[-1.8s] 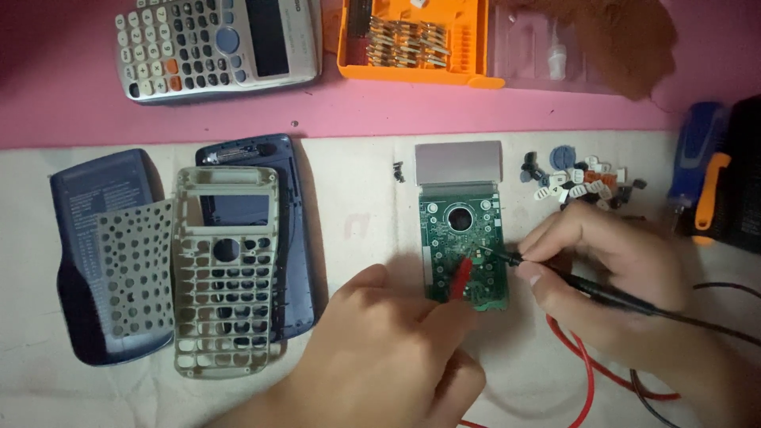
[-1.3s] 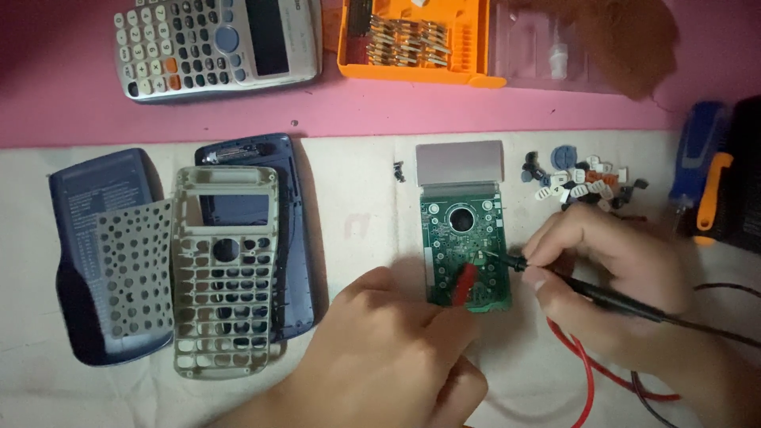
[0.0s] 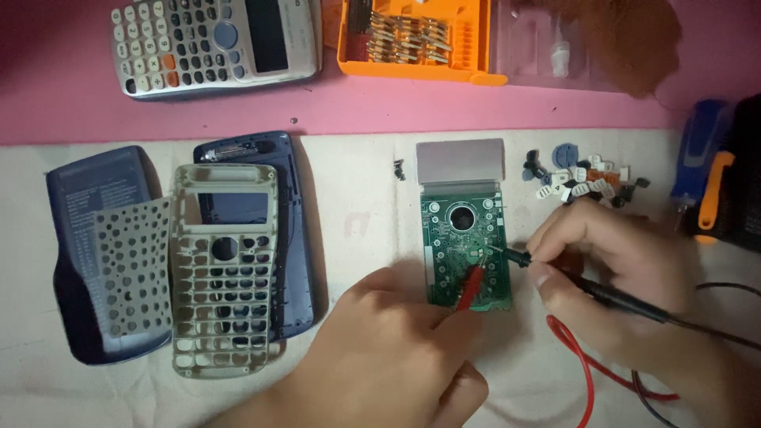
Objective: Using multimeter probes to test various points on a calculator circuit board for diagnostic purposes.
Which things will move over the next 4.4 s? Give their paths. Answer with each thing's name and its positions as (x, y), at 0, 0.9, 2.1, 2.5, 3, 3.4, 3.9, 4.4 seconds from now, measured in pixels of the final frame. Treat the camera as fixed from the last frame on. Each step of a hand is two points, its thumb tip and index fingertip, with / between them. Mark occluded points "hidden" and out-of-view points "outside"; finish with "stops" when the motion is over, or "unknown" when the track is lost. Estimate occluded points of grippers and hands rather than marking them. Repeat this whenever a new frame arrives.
red multimeter probe: (470, 290) (471, 294) (468, 307) (455, 306) (450, 303) (452, 302) (454, 307) (454, 314)
black multimeter probe: (591, 287) (593, 290) (597, 298) (596, 297) (597, 295) (598, 297) (572, 306) (575, 307)
left hand: (459, 362)/(440, 356) (465, 362)/(457, 345) (466, 379)/(472, 336) (466, 380)/(440, 360) (459, 377)/(418, 375) (457, 370)/(421, 372) (465, 379)/(423, 375) (465, 387)/(421, 389)
right hand: (541, 265)/(543, 274) (536, 265)/(551, 280) (541, 281)/(557, 290) (539, 278)/(555, 287) (540, 278)/(554, 286) (539, 278)/(553, 289) (515, 292)/(523, 297) (521, 294)/(535, 297)

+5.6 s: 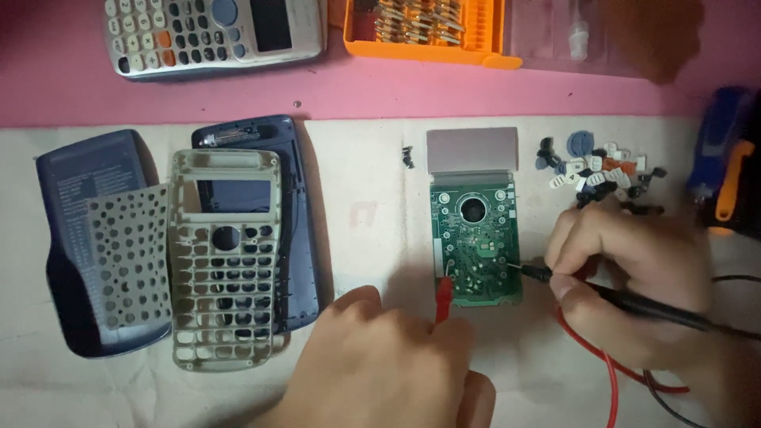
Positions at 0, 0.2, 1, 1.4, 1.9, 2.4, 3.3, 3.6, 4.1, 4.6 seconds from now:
red multimeter probe: (444, 300) (446, 300) (445, 287) (444, 283) (444, 285) (469, 301) (459, 297) (457, 299) stops
black multimeter probe: (616, 297) (614, 295) (610, 285) (607, 282) (604, 282) (596, 298) (578, 298) (575, 296) stops
green calculator circuit board with display: (474, 218) (474, 218) (473, 207) (470, 201) stops
left hand: (464, 367)/(424, 375) (468, 369)/(427, 382) (460, 359)/(427, 367) (450, 353)/(423, 365) (456, 360)/(421, 375) (477, 369)/(479, 335) (465, 370)/(430, 372) (462, 372)/(428, 376) (465, 372)/(432, 369) (463, 374)/(432, 368)
right hand: (556, 276)/(572, 285) (553, 274)/(572, 282) (549, 262)/(567, 273) (549, 259)/(560, 269) (548, 259)/(556, 267) (537, 278)/(545, 283) (521, 284)/(527, 284) (518, 283)/(526, 285) (517, 284)/(521, 285) (516, 286)/(517, 283)

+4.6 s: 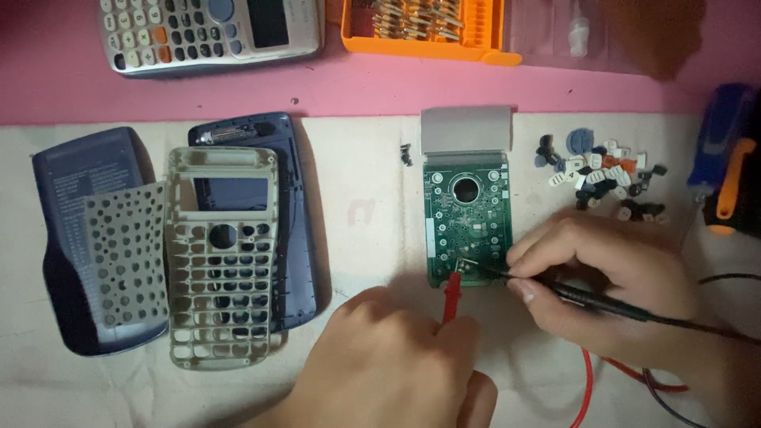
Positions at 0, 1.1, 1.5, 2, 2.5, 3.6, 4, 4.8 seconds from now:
red multimeter probe: (452, 298) (460, 313) (460, 310) (463, 309) (468, 309) (481, 310) stops
black multimeter probe: (571, 294) (579, 302) (581, 302) (586, 302) (592, 303) (612, 305) stops
left hand: (461, 372)/(430, 367) (463, 386)/(418, 391) (463, 383)/(423, 385) (470, 382)/(435, 370) (480, 386)/(443, 370) (487, 382)/(457, 360) (485, 378)/(488, 340) (486, 376)/(517, 321)
right hand: (515, 285)/(516, 281) (522, 291)/(526, 294) (522, 288)/(531, 294) (527, 288)/(537, 296) (531, 288)/(543, 297) (549, 283)/(567, 300) (551, 282)/(568, 299) (554, 279)/(571, 298)

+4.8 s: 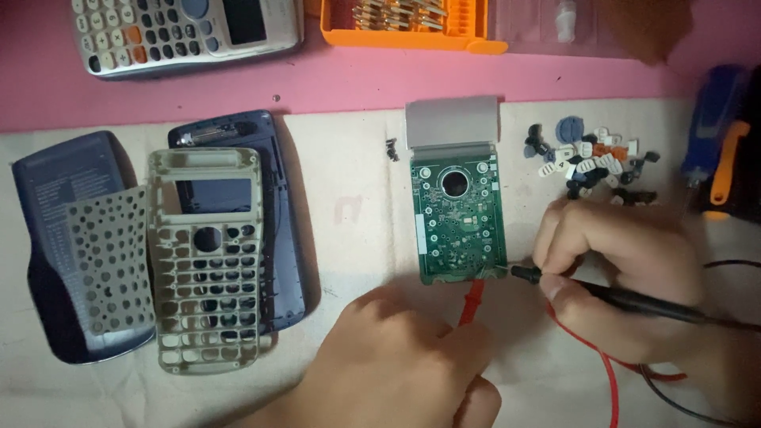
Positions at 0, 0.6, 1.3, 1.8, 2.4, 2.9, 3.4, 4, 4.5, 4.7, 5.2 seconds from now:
red multimeter probe: (472, 302) (475, 297) (471, 292) (466, 293) (459, 298) (458, 298) (454, 289) (455, 286) (446, 292) stops
black multimeter probe: (608, 294) (610, 292) (615, 284) (595, 285) (587, 291) (584, 288) (577, 280) (585, 276) (584, 276) (584, 276) (564, 286)
left hand: (475, 373)/(506, 317) (473, 363)/(498, 323) (473, 366)/(524, 290) (462, 360)/(487, 318) (463, 374)/(424, 372) (469, 378)/(427, 370) (452, 368)/(417, 369) (457, 361)/(433, 362) (447, 370)/(419, 374) (445, 370)/(415, 377) (447, 370)/(411, 385)
right hand: (543, 271)/(561, 291) (546, 276)/(558, 287) (558, 267)/(567, 272) (532, 263)/(544, 275) (524, 271)/(538, 277) (523, 269)/(540, 276) (520, 265)/(531, 271) (524, 257)/(537, 258) (520, 256)/(532, 259) (525, 257)/(533, 261) (510, 274)/(514, 275)

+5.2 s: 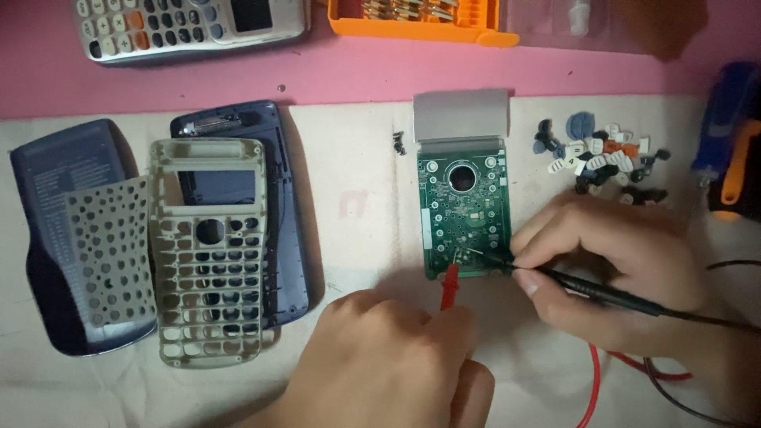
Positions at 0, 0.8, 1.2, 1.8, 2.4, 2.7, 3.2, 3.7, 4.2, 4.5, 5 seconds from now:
red multimeter probe: (449, 288) (444, 290) (435, 284) (433, 288) (432, 288) (432, 289) (429, 266) (429, 262) (431, 258) (431, 258) (429, 247)
black multimeter probe: (575, 284) (572, 281) (566, 283) (568, 283) (563, 291) (556, 279) (559, 268) (550, 265) (545, 262) (542, 258) (540, 255)
left hand: (453, 367)/(417, 381) (448, 367)/(413, 384) (444, 362)/(415, 365) (454, 363)/(414, 367) (450, 365)/(414, 367) (454, 362)/(416, 364) (443, 344)/(420, 345) (448, 335)/(424, 338) (450, 335)/(430, 328) (445, 335)/(426, 330) (444, 320)/(423, 318)
right hand: (519, 271)/(524, 272) (515, 268)/(521, 266) (511, 275)/(514, 275) (511, 275)/(518, 277) (511, 284)/(508, 281) (506, 274)/(503, 267) (507, 266)/(507, 251) (512, 260)/(501, 246) (512, 259)/(489, 240) (514, 257)/(488, 236) (512, 254)/(487, 232)

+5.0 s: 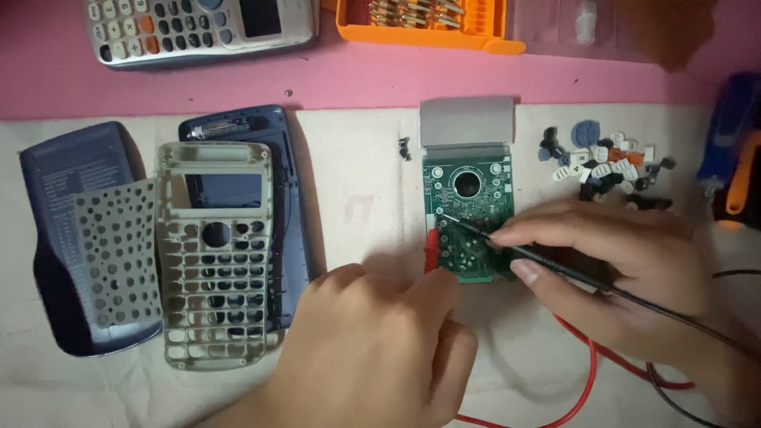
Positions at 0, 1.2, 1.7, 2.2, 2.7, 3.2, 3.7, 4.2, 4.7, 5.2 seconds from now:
red multimeter probe: (432, 252) (430, 248) (439, 233) (437, 225) (431, 226) (425, 223) (425, 226) (423, 223) (440, 232) (437, 181)
black multimeter probe: (543, 262) (542, 258) (541, 253) (538, 247) (536, 243) (535, 244) (536, 242) (535, 242) (548, 226) (541, 217)
left hand: (446, 325)/(426, 323) (442, 318)/(420, 325) (452, 322)/(433, 317) (447, 315)/(445, 296) (443, 316)/(433, 308) (440, 310)/(428, 305) (441, 315)/(427, 313) (439, 306)/(421, 305) (449, 320)/(433, 308) (435, 270)/(452, 230)
right hand: (515, 261)/(491, 239) (515, 259)/(491, 234) (516, 253)/(496, 231) (523, 250)/(495, 217) (521, 250)/(488, 208) (518, 252)/(489, 205) (520, 251)/(490, 208) (517, 251)/(486, 207) (532, 230)/(508, 194) (534, 230)/(509, 181)

